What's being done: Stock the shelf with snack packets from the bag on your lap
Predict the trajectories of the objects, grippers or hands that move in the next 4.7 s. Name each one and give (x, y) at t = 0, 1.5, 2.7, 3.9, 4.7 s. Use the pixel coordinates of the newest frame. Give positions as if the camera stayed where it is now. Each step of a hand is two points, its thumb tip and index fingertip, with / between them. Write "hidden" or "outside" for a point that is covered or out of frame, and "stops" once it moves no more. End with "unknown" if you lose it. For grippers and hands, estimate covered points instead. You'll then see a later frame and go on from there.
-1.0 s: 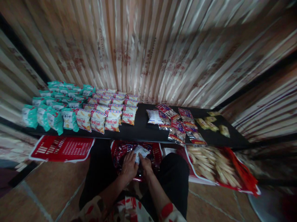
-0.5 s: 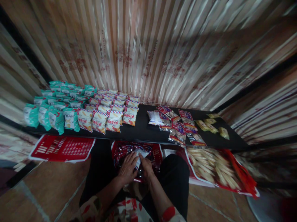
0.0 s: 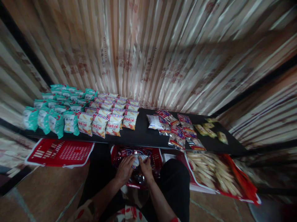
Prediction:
white snack packet with striped edges: (139, 160) (137, 164) (143, 152) (137, 133) (131, 125)
left hand: (132, 167)/(137, 159) (134, 159)/(135, 155) (138, 161)/(138, 151) (132, 148)/(131, 138) (129, 144)/(128, 134)
right hand: (140, 156)/(145, 156) (139, 159)/(137, 160) (149, 150)/(145, 150) (136, 137)/(138, 135) (131, 130)/(133, 127)

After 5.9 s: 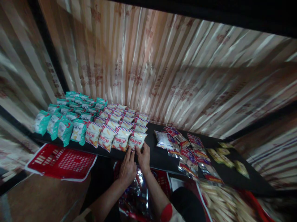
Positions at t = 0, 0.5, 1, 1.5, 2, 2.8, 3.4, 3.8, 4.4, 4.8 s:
white snack packet with striped edges: (163, 140) (163, 140) (163, 140) (163, 140) (163, 140) (162, 147) (158, 162) (157, 166) (151, 177) (148, 185)
left hand: (133, 163)/(134, 150) (132, 163)/(134, 150) (133, 164)/(135, 153) (137, 172)/(139, 162) (153, 165)/(155, 155) (153, 161)/(154, 152) (152, 175)/(159, 164) (148, 178)/(155, 167) (145, 187)/(150, 172) (147, 191)/(150, 180)
right hand: (138, 146)/(141, 141) (137, 145)/(140, 141) (139, 149)/(142, 143) (146, 157)/(145, 152) (168, 150)/(168, 145) (169, 157)/(168, 154) (160, 179)/(160, 175) (158, 184)/(156, 180) (158, 186)/(153, 171) (150, 193)/(146, 174)

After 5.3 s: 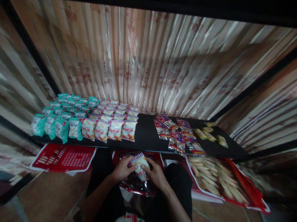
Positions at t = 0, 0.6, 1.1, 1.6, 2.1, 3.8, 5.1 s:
white snack packet with striped edges: (140, 165) (140, 162) (143, 158) (141, 152) (139, 148) (131, 134) (129, 131)
left hand: (136, 166)/(137, 158) (138, 157)/(135, 151) (143, 165)/(141, 158) (139, 158)/(138, 153) (135, 154)/(134, 149) (126, 153)/(127, 142) (125, 150)/(127, 139)
right hand: (142, 165)/(141, 158) (145, 159)/(143, 156) (147, 155)/(146, 154) (145, 157)/(144, 152) (140, 156)/(141, 148) unknown

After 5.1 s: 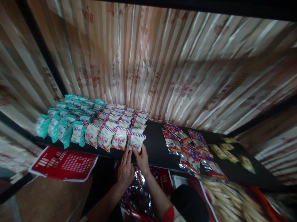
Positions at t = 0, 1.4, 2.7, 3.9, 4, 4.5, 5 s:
left hand: (129, 164)/(132, 151) (131, 166)/(135, 153) (134, 157)/(141, 151) stops
right hand: (135, 148)/(138, 141) (136, 150)/(139, 142) (142, 134)/(144, 127) (140, 138)/(140, 136) (141, 138)/(140, 136) (152, 127)/(149, 124) (150, 124)/(147, 121)

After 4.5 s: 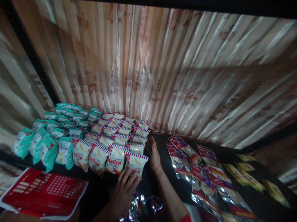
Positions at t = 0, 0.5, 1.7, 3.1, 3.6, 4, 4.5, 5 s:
left hand: (132, 188)/(140, 180) (132, 187)/(140, 178) (132, 185)/(139, 177) outside/(127, 207) (123, 217)/(124, 204) (124, 215)/(126, 215) (126, 214)/(130, 212) (132, 220)/(133, 218)

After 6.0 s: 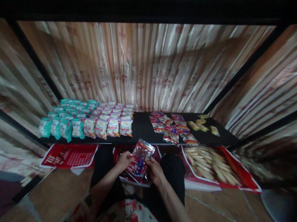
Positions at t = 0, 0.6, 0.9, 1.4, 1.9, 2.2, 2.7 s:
red and silver foil snack packet: (140, 160) (144, 153) (143, 156) (145, 155) (145, 147) (145, 143) (145, 140)
left hand: (132, 159)/(132, 159) (136, 151)/(135, 152) (138, 150)/(136, 149) (139, 143)/(138, 142) (142, 137)/(140, 134) (142, 134)/(141, 131) (143, 132)/(141, 128)
right hand: (144, 160)/(145, 157) (147, 156)/(147, 155) (147, 158)/(146, 156) (152, 154)/(150, 154) (150, 145)/(149, 148) (154, 139)/(153, 136) (149, 132)/(150, 132)

